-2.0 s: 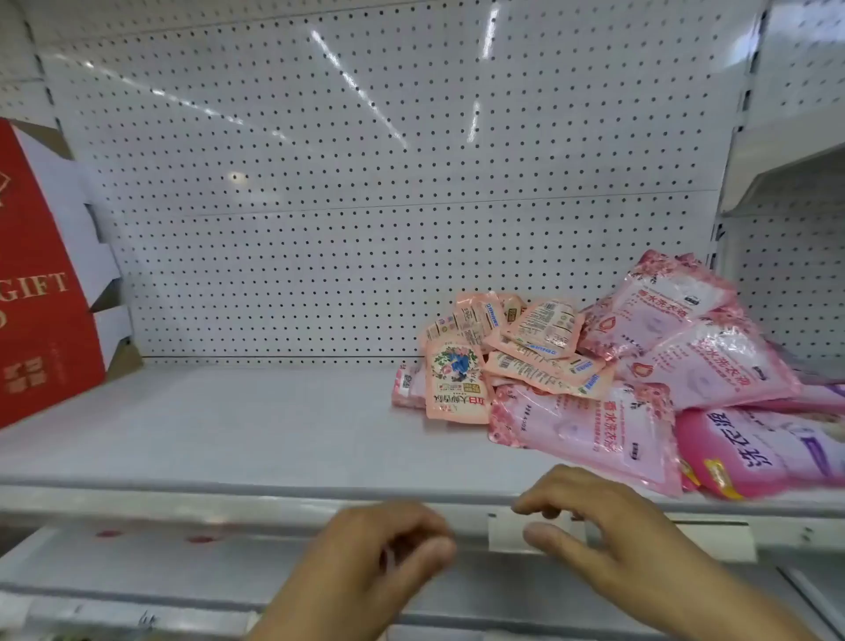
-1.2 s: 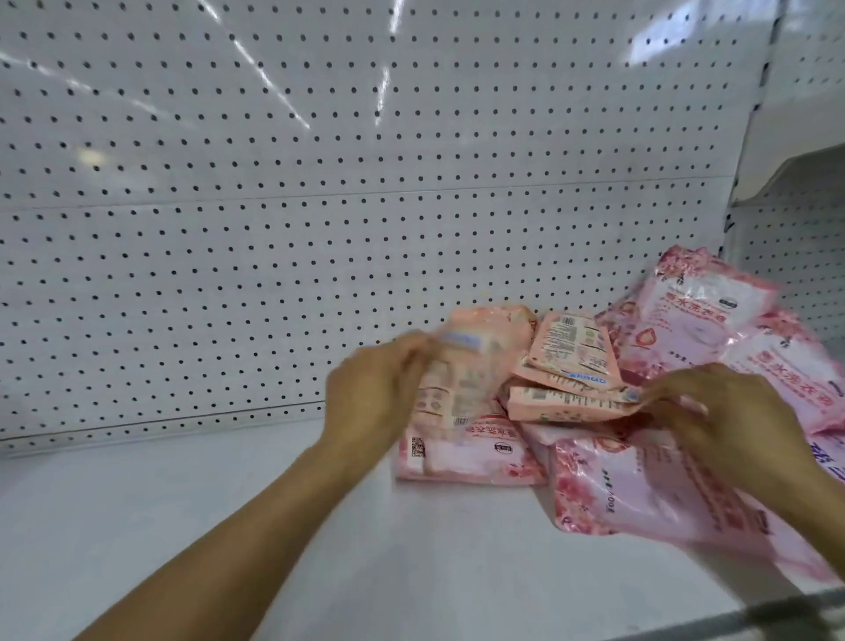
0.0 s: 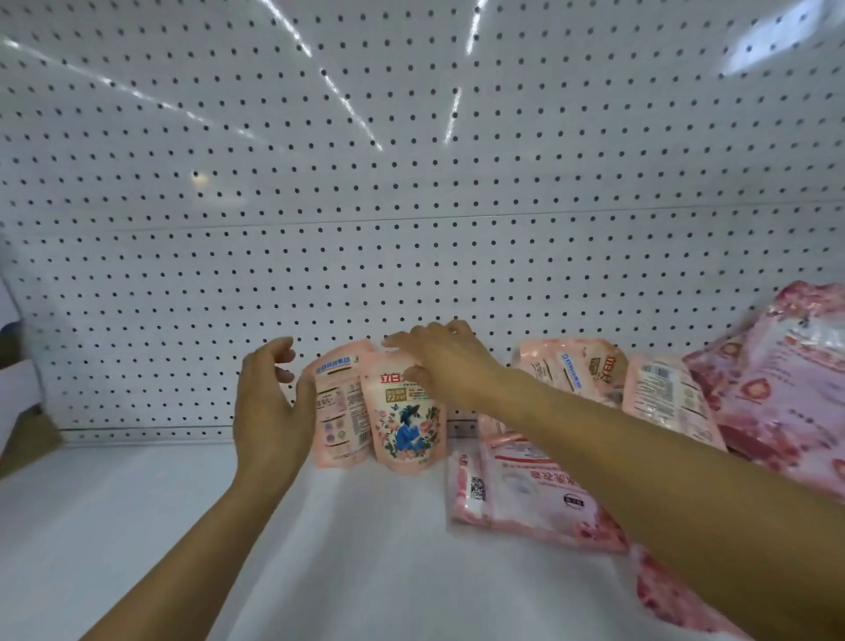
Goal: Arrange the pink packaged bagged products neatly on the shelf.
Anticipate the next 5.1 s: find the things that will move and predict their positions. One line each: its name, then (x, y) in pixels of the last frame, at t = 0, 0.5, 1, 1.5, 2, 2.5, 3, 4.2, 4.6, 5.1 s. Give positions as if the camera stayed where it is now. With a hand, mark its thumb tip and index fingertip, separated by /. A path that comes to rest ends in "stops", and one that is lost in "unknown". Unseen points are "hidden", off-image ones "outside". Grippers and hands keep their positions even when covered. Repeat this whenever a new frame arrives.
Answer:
small peach detergent pouch: (341, 403) (343, 385) stops
small peach detergent pouch: (405, 410) (434, 405) stops
small peach detergent pouch: (554, 370) (553, 382) (528, 379) (324, 411) (281, 452) (273, 453) (276, 449) (259, 385) stops
small peach detergent pouch: (669, 400) (670, 410) (669, 404) (670, 368) (408, 440) (392, 457) (399, 450) stops
small peach detergent pouch: (657, 454) (657, 454) (657, 454) (657, 454) (657, 454) (657, 454) (651, 457) (587, 447) (362, 479) (285, 492)
small peach detergent pouch: (597, 367) (597, 367) (597, 367) (597, 367) (597, 367) (597, 367) (597, 367) (597, 367) (597, 367) (565, 348)
left hand: (307, 370)/(290, 341) (562, 371)/(532, 334) (512, 350)/(511, 357) (299, 397)/(306, 385) (261, 456)/(272, 432) (271, 445)/(207, 401) (245, 419)/(184, 405) (571, 463)/(580, 437) (324, 450)/(349, 445) (241, 466)/(267, 466)
right hand: (411, 365)/(388, 340) (698, 368)/(689, 361) (641, 473)/(657, 441) (711, 300)/(704, 319) (393, 346)/(402, 352) (437, 420)/(424, 366) (723, 487)/(670, 435) (590, 383)/(571, 381) (617, 362)/(632, 333) (579, 295)/(587, 308)

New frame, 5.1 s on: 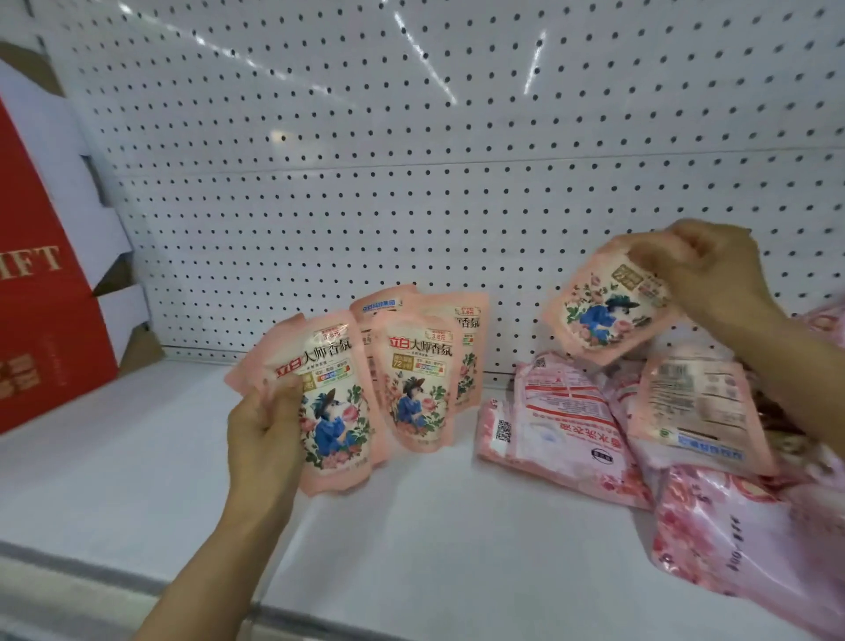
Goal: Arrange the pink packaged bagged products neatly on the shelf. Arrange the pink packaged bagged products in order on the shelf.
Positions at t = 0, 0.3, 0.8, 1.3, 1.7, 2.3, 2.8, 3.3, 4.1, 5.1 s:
small peach detergent pouch: (327, 403) (274, 408) (312, 387) (305, 391) (301, 338) stops
small peach detergent pouch: (614, 301) (498, 342) (388, 409) (389, 399) (395, 404) stops
small peach detergent pouch: (697, 410) (697, 410) (697, 410) (697, 410) (688, 394) (705, 411) (714, 398) (409, 412) (322, 430) (322, 430)
light pink floral detergent bag: hidden hidden hidden hidden hidden hidden (733, 432) (733, 432) (632, 385) (596, 330)
light pink floral detergent bag: (561, 436) (561, 436) (561, 436) (561, 436) (561, 436) (561, 436) (561, 436) (561, 436) (561, 436) (586, 454)
left hand: (293, 377)/(314, 380) (237, 379)/(234, 393) (294, 349)/(279, 346) (296, 360)/(242, 329) (505, 433)/(513, 397) (620, 430)/(654, 401) (647, 361)/(645, 365) (357, 344)/(344, 358) (344, 387)/(318, 339) (564, 467)/(559, 418)
right hand: (639, 246)/(647, 260) (500, 262)/(527, 273) (385, 351)/(380, 345) (429, 368)/(435, 334) (647, 428)/(701, 378) (744, 436)/(681, 409) (762, 362)/(713, 393) (564, 477)/(548, 428) (637, 285)/(633, 316) (527, 259)/(527, 266)

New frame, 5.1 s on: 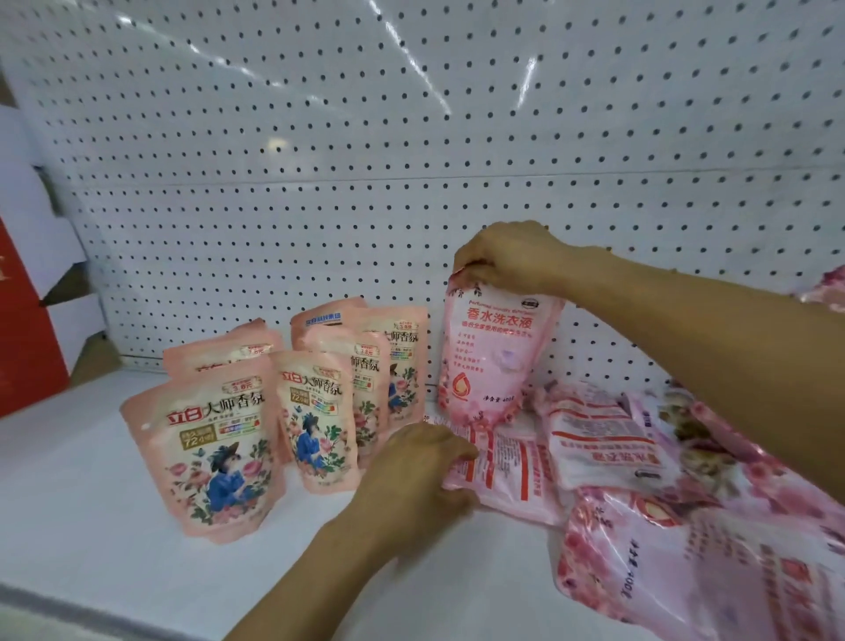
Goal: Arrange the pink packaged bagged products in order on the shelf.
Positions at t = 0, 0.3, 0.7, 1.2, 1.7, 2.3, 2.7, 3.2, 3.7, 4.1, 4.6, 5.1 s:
light pink floral detergent bag: (495, 350) (495, 348) (509, 352) (550, 381) stops
light pink floral detergent bag: (502, 473) (505, 470) (509, 471) (484, 462) (464, 459) (432, 401) (517, 398) stops
light pink floral detergent bag: (601, 443) (601, 443) (601, 443) (601, 443) (601, 443) (601, 443) (611, 442) (598, 370) (437, 419) (405, 416) (408, 418) (402, 433)
magenta baby-print detergent bag: (706, 456) (706, 456) (706, 456) (706, 456) (706, 456) (706, 456) (706, 456) (706, 456) (634, 480) (631, 463) (597, 366) (609, 358)
left hand: (482, 485)/(484, 435) (483, 491)/(487, 433) (488, 500)/(494, 439) (491, 500)/(493, 496) (423, 386)/(413, 425) (444, 398)/(406, 329) (588, 483)/(593, 468) (566, 260)/(564, 281) (404, 300)/(396, 310) (343, 324)/(349, 321) (373, 340)/(354, 316) (397, 356)/(379, 308)
right hand: (455, 277)/(458, 283) (499, 309)/(501, 300) (505, 291)/(508, 292) (541, 466)/(538, 467) (555, 394)/(528, 374) (475, 312)/(468, 295) (594, 370)/(581, 367) (632, 411)/(613, 370) (551, 438)/(577, 424) (563, 411)/(574, 406) (636, 304)/(646, 305) (648, 350)/(684, 321)

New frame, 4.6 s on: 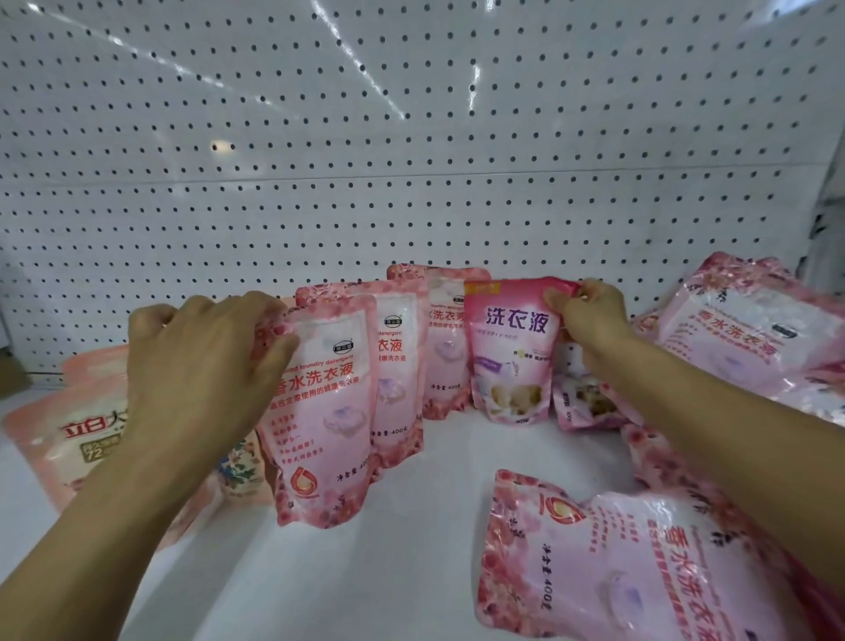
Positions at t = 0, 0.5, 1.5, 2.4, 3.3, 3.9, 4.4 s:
light pink floral detergent bag: (323, 410) (313, 424) (313, 424) (313, 424) hidden hidden hidden
light pink floral detergent bag: (627, 568) (627, 568) (585, 516) (497, 451) (246, 499) (264, 463) (264, 463)
light pink floral detergent bag: (829, 426) (829, 426) (829, 426) (787, 457) (522, 425) (402, 443) (426, 445)
light pink floral detergent bag: (739, 330) (739, 330) (739, 330) (739, 330) (739, 330) (739, 330) (730, 360)
left hand: (288, 335)/(269, 313) (310, 350)/(292, 304) (591, 446)/(586, 457) (466, 388)/(464, 401) (174, 429)/(142, 402) (191, 442)/(48, 418) (652, 505)/(651, 469)
right hand: (548, 292)/(555, 292) (558, 333)/(591, 306) (803, 617)/(779, 604) outside (504, 319)/(519, 324) (422, 353)/(413, 308) (726, 349)/(717, 333)

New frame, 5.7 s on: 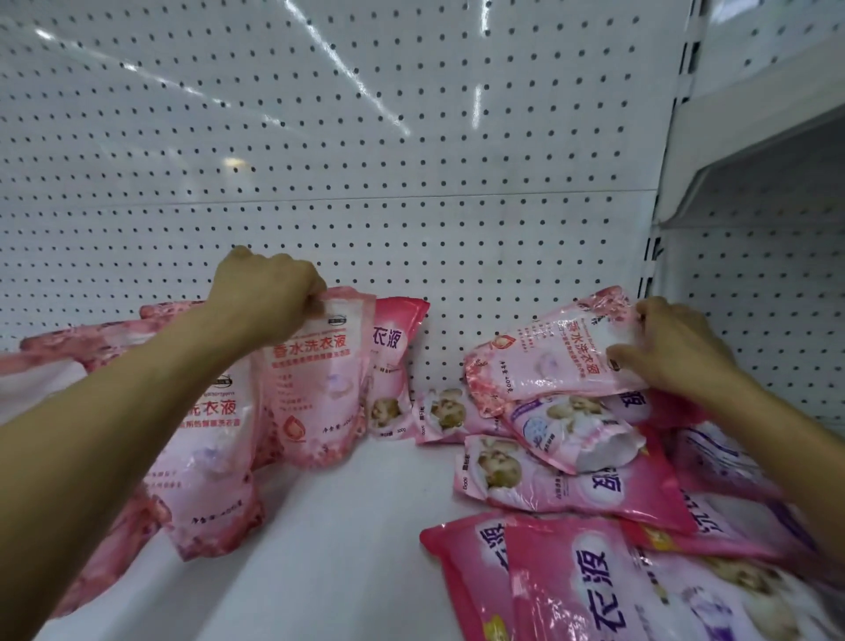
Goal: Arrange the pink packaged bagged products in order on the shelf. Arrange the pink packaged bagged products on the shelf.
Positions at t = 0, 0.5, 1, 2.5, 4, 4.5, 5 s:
light pink floral detergent bag: (317, 377) (300, 396) (275, 428) hidden hidden hidden hidden
light pink floral detergent bag: (554, 354) (498, 326) (351, 422) (286, 434) stops
magenta baby-print detergent bag: (588, 426) (588, 426) (588, 426) (411, 450) (219, 483) (231, 481) (194, 478)
magenta baby-print detergent bag: hidden hidden hidden (535, 419) (457, 343) (389, 401) (393, 400)
left hand: (326, 297)/(311, 303) (350, 301)/(344, 272) (357, 335)/(331, 342) (378, 393)/(379, 398) (202, 430)/(103, 415) (194, 426)/(158, 363) (371, 461)/(365, 396)
right hand: (609, 356)/(641, 323) (538, 280)/(540, 284) (377, 328)/(396, 336) (494, 356)/(487, 370) (428, 275)/(432, 270) (362, 323)/(367, 325) (560, 336)/(559, 323)

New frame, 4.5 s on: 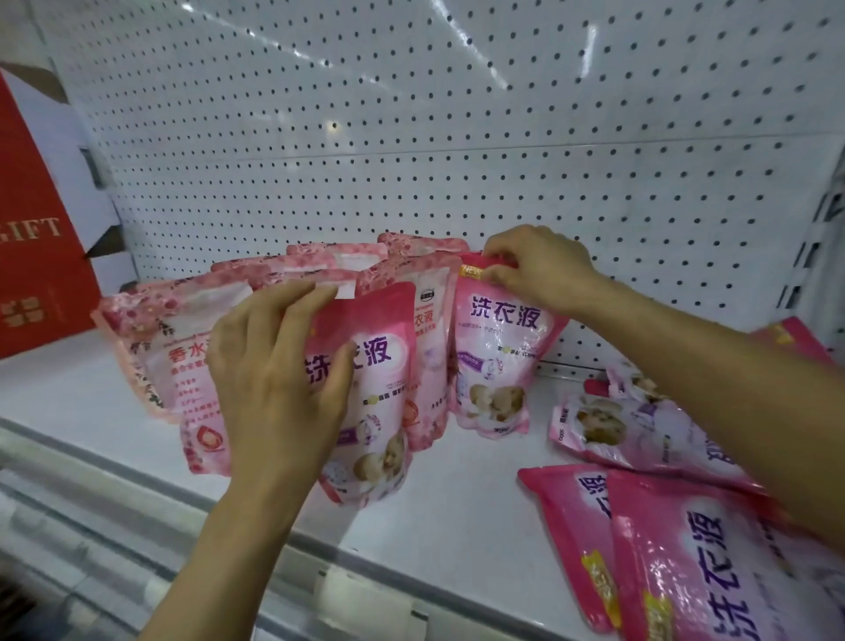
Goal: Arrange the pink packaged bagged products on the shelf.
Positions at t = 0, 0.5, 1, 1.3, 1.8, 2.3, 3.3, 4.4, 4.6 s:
magenta baby-print detergent bag: (363, 394) (337, 389) stops
magenta baby-print detergent bag: (499, 346) (506, 344) (506, 344) (488, 330) (515, 354) (517, 330) stops
magenta baby-print detergent bag: (700, 377) (700, 377) (731, 376) (706, 357) (595, 312) (603, 300) stops
magenta baby-print detergent bag: hidden hidden hidden hidden (695, 397) (695, 397) (750, 335) (775, 286) (775, 286)
magenta baby-print detergent bag: (654, 439) (654, 439) (654, 439) (654, 439) (654, 439) (695, 444) (668, 439) (608, 383) (570, 394)
left hand: (345, 341)/(320, 286) (497, 387)/(495, 329) (658, 463)/(626, 437) (577, 312)/(580, 257) (543, 279)/(533, 269) (652, 414)/(614, 370) (594, 414)/(581, 416) (558, 379)/(490, 353) (513, 404)/(508, 394)
right hand: (476, 271)/(481, 274) (691, 298)/(689, 285) (779, 343)/(816, 360) (742, 337)/(750, 335) (564, 266)/(568, 255) (688, 369)/(673, 367) (727, 316)/(748, 321) (692, 298)/(677, 298) (607, 252)/(609, 280)

